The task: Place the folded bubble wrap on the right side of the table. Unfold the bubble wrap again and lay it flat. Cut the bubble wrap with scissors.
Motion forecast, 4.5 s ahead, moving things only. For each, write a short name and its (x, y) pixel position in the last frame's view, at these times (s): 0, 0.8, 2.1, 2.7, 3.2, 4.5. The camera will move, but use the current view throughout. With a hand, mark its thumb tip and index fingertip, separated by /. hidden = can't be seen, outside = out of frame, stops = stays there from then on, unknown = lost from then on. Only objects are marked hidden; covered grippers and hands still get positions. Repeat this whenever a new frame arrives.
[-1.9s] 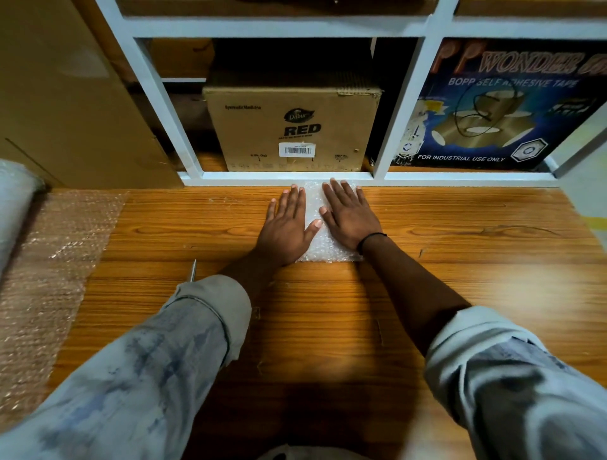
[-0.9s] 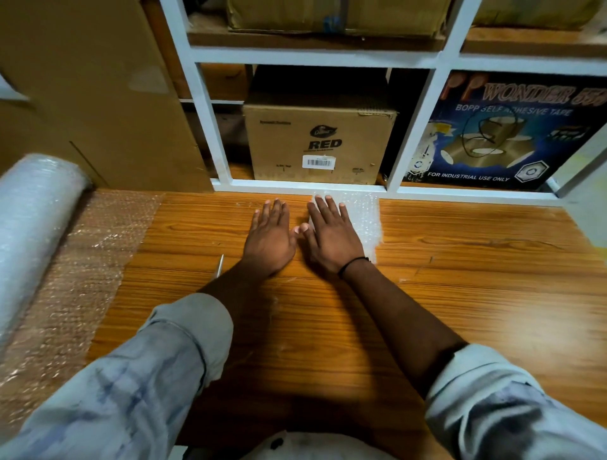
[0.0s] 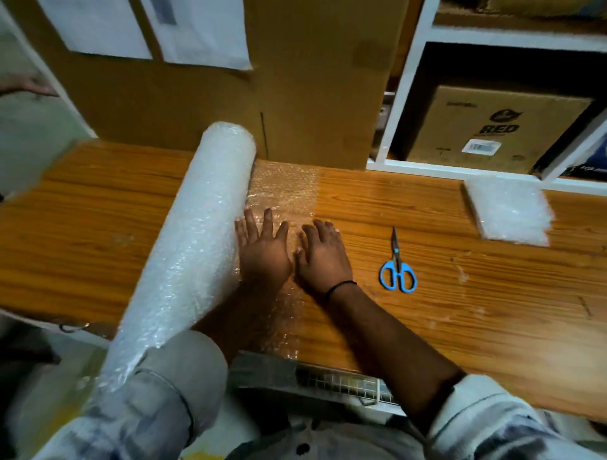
bubble wrap roll: (188, 248) (165, 246) (156, 252) (163, 283) stops
blue-handled scissors: (396, 266) (396, 266) (396, 266) (399, 258) (373, 290) outside
left hand: (293, 246)/(285, 220) (231, 263)/(216, 227) (224, 292)/(219, 251) (261, 326)/(260, 277) (252, 403)/(271, 352) (235, 434)/(234, 429)
right hand: (300, 248)/(306, 226) (257, 265)/(273, 241) (268, 314)/(296, 282) (371, 286)/(384, 280) (359, 319)/(378, 308) outside

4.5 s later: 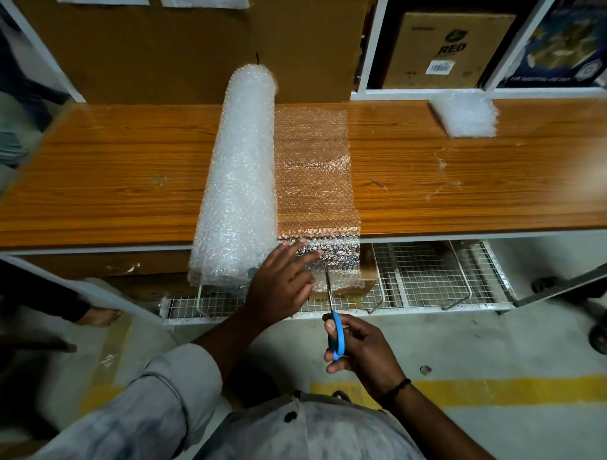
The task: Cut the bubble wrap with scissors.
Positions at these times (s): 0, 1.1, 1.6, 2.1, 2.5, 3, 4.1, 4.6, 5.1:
blue-handled scissors: (334, 318) (335, 313) (331, 307) (337, 296) (333, 285) (336, 270) (333, 266) (328, 257) (326, 253)
left hand: (313, 279)/(310, 279) (318, 280)/(318, 275) (317, 280)/(318, 277) (317, 279)/(320, 277) (316, 283)/(322, 276) (317, 279)/(321, 275) (323, 235)/(323, 230) (304, 226)/(300, 209) (314, 230)/(310, 223)
right hand: (327, 328)/(321, 319) (325, 317)/(322, 317) (321, 311)/(319, 306) (328, 300)/(320, 302) (326, 287)/(318, 290) (328, 269)/(321, 279) (328, 267)/(322, 268) (317, 256)/(318, 264) (315, 251)/(315, 263)

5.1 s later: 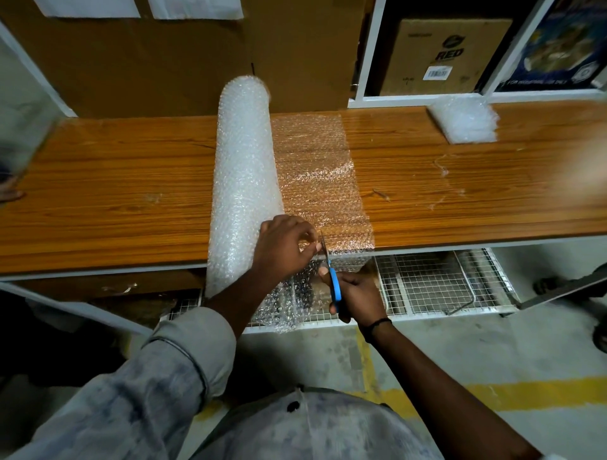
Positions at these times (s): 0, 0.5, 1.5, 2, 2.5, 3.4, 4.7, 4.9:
blue-handled scissors: (331, 271) (328, 268) (321, 254) (319, 242) (316, 239) (321, 226) (318, 210) (315, 208)
left hand: (318, 246)/(313, 239) (315, 249)/(314, 246) (312, 250)/(314, 245) (308, 249)/(309, 240) (304, 250)/(306, 238) (305, 209)/(306, 203) (300, 207)/(304, 202) (301, 206)/(304, 203)
right hand: (320, 270)/(320, 282) (319, 271)/(318, 284) (315, 257)/(317, 272) (308, 238)/(319, 265) (305, 234)/(314, 254) (304, 224)/(324, 249) (306, 207)/(311, 225) (300, 205)/(309, 225)

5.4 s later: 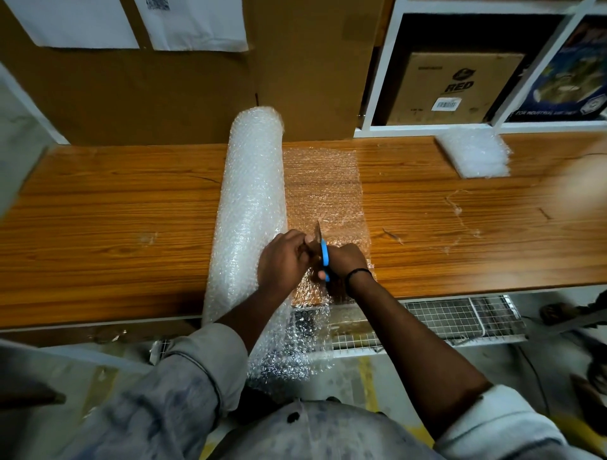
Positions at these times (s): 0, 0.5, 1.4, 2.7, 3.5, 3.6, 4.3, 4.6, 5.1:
blue-handled scissors: (323, 247) (323, 240) (329, 237) (318, 214) (325, 226) (325, 225) (320, 230) (327, 210) (318, 200)
left hand: (306, 249)/(308, 246) (310, 251)/(310, 245) (302, 212)/(305, 210) (296, 214)/(300, 211) (307, 197)/(307, 198) (306, 196)/(306, 197) (306, 195)/(305, 195) (305, 195)/(305, 194) (300, 202)/(304, 193)
right hand: (310, 244)/(321, 260) (308, 231)/(322, 251) (314, 226)/(320, 246) (299, 202)/(311, 222) (308, 223)/(315, 242) (309, 218)/(315, 241) (309, 219)/(311, 243) (316, 199)/(316, 224) (309, 193)/(310, 212)

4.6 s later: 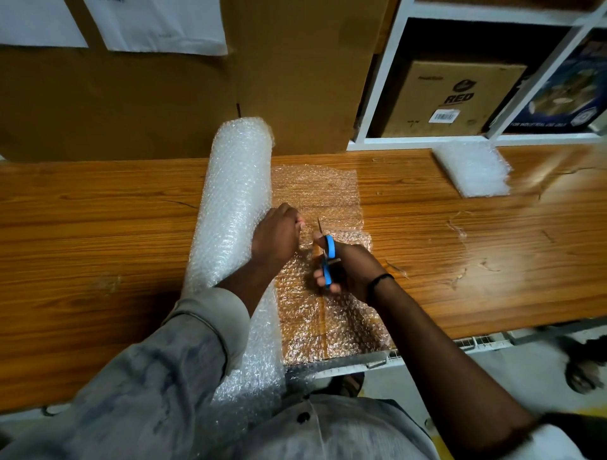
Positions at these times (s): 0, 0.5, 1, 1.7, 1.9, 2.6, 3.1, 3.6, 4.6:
blue-handled scissors: (327, 248) (316, 234) (316, 226) (314, 212) (313, 211) (313, 192) (313, 182) (313, 173) (363, 225)
right hand: (315, 237)/(314, 262) (305, 226)/(307, 247) (309, 222)/(308, 241) (302, 208)/(307, 226) (298, 203)/(309, 222) (299, 187)/(308, 207) (297, 176)/(307, 195) (299, 170)/(309, 183) (361, 231)/(371, 233)

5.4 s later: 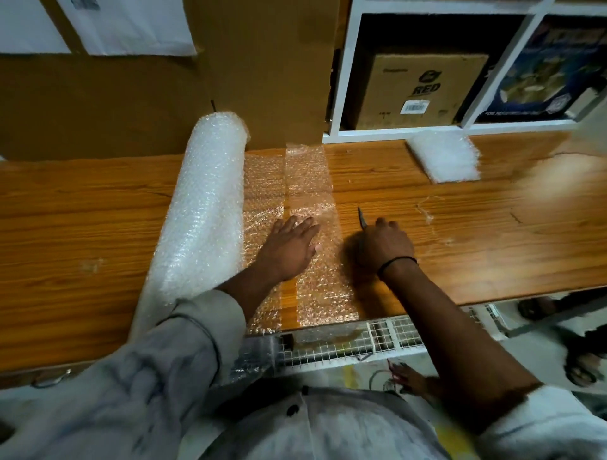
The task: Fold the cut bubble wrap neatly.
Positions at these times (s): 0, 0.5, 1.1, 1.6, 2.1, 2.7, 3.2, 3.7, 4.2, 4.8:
blue-handled scissors: (362, 222) (381, 238) stops
cut strip of bubble wrap: (316, 242) (331, 240) (339, 246) (328, 216) (317, 208) (324, 216) (327, 218) (319, 207) (319, 195) (317, 193)
left hand: (316, 245)/(317, 221) (315, 255)/(315, 235) (315, 259)/(313, 238) (304, 250)/(300, 232) (312, 258)/(307, 234) (308, 251)/(309, 233) (306, 250)/(302, 229) (311, 245)/(302, 218) (311, 236)/(305, 213) (309, 236)/(309, 233)
right hand: (365, 238)/(368, 232) (338, 273)/(331, 255) (352, 328)/(339, 302) (329, 225)/(329, 222) (324, 240)/(322, 230) (332, 279)/(333, 276) (338, 241)/(336, 241) (317, 194)/(312, 194) (316, 236)/(314, 219) (319, 252)/(321, 230)

